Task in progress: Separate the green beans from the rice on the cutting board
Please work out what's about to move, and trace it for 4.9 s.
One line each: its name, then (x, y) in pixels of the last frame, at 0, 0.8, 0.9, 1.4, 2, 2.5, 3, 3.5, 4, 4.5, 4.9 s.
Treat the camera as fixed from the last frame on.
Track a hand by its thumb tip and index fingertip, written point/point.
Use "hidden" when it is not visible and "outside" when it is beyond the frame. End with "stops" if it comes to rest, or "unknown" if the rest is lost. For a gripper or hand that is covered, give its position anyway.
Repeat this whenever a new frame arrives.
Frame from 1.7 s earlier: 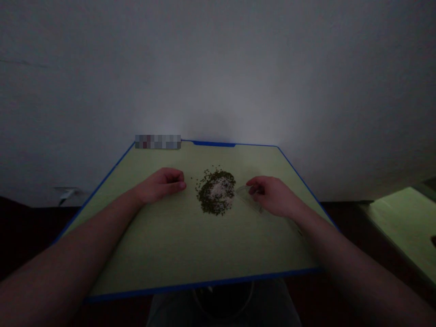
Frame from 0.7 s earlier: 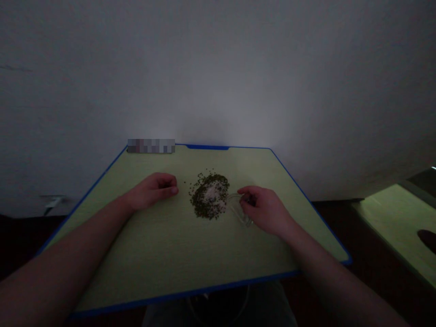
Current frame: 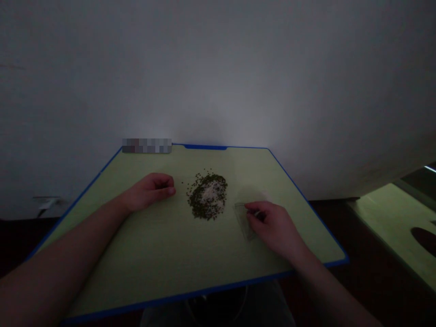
clear plastic protractor: (246, 221) (239, 212) (240, 214) (239, 215) (248, 211) (248, 208) (238, 223) (237, 222) (248, 216) (253, 211) (246, 221)
right hand: (250, 214)/(243, 207) (244, 208)/(237, 204) (243, 209)/(237, 204) (243, 209)/(237, 206) (250, 206)/(245, 203) (254, 203)/(248, 198) (242, 216)/(233, 209) (242, 213)/(235, 207) (251, 209)/(245, 204) (259, 204)/(250, 196) (251, 216)/(239, 205)

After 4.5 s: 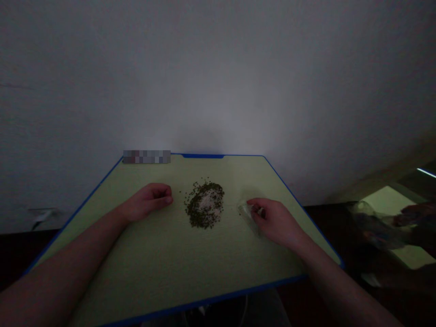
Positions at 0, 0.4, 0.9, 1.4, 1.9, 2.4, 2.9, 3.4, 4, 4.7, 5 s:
clear plastic protractor: (249, 218) (242, 228) (253, 221) (260, 214) (233, 205) (233, 206) (231, 210) (231, 210) (235, 221) (239, 218) (244, 219)
left hand: (174, 199)/(163, 204) (173, 199)/(163, 205) (174, 200)/(164, 204) (173, 200)/(162, 205) (173, 200)/(163, 206) (173, 200)/(163, 205) (174, 200)/(164, 205) (174, 199)/(164, 205) (173, 199)/(163, 205) (162, 182)/(158, 184) (160, 176)/(156, 163)
right hand: (254, 212)/(246, 203) (247, 224)/(236, 213) (257, 213)/(250, 209) (263, 207)/(257, 203) (237, 204)/(231, 208) (238, 208)/(232, 210) (236, 209)/(229, 212) (238, 211)/(230, 213) (242, 219)/(235, 223) (248, 218)/(239, 219) (251, 219)/(242, 220)

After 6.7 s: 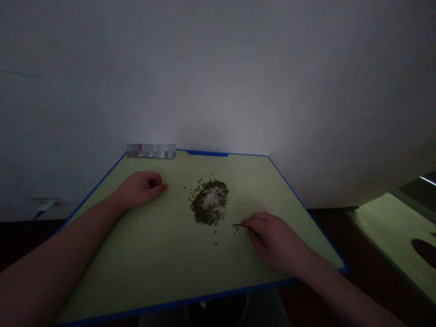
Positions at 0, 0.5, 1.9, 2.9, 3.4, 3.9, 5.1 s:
clear plastic protractor: (244, 226) (228, 224) (230, 234) (223, 265) (225, 274) (208, 281) (238, 245)
right hand: (252, 231)/(241, 232) (235, 229)/(226, 230) (242, 238)/(230, 240) (234, 259)/(222, 265) (238, 271)/(223, 269) (211, 268)/(188, 271) (252, 253)/(240, 249)

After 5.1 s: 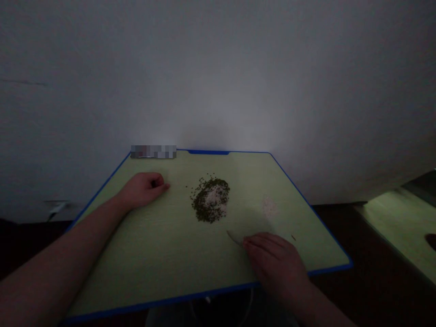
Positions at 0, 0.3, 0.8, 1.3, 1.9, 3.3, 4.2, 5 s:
clear plastic protractor: (238, 242) (233, 228) (234, 221) (249, 214) (237, 213) (250, 203) (250, 198) (271, 202)
right hand: (253, 249)/(241, 246) (244, 242)/(234, 237) (244, 233)/(236, 233) (256, 224)/(250, 223) (245, 225)/(239, 225) (257, 210)/(252, 211) (255, 194)/(252, 201) (288, 204)/(280, 208)

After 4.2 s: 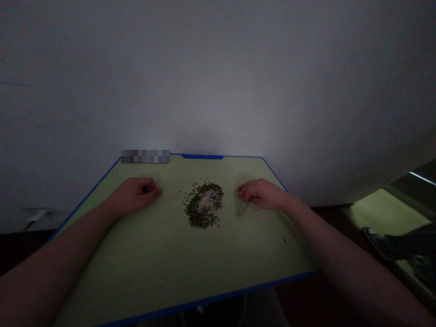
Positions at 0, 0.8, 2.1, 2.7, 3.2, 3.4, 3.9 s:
clear plastic protractor: (243, 203) (263, 206) (232, 206) (234, 208) (233, 213) (233, 214) (237, 214)
right hand: (248, 199)/(244, 206) (278, 208)/(271, 213) (243, 212)/(231, 205) (244, 216)/(233, 208) (244, 220)/(232, 213) stops

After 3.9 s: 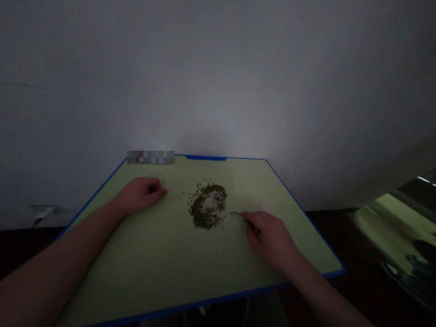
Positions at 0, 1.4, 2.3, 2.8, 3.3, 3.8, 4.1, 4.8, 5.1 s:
clear plastic protractor: (241, 216) (243, 210) (234, 215) (235, 229) (235, 229) (234, 228) (238, 234) (232, 244) (230, 276)
right hand: (250, 224)/(239, 216) (250, 211)/(243, 204) (242, 218)/(231, 216) (248, 233)/(235, 229) (248, 233)/(235, 230) (246, 232)/(232, 228) (251, 234)/(236, 233) (248, 248)/(231, 246) (251, 284)/(227, 279)

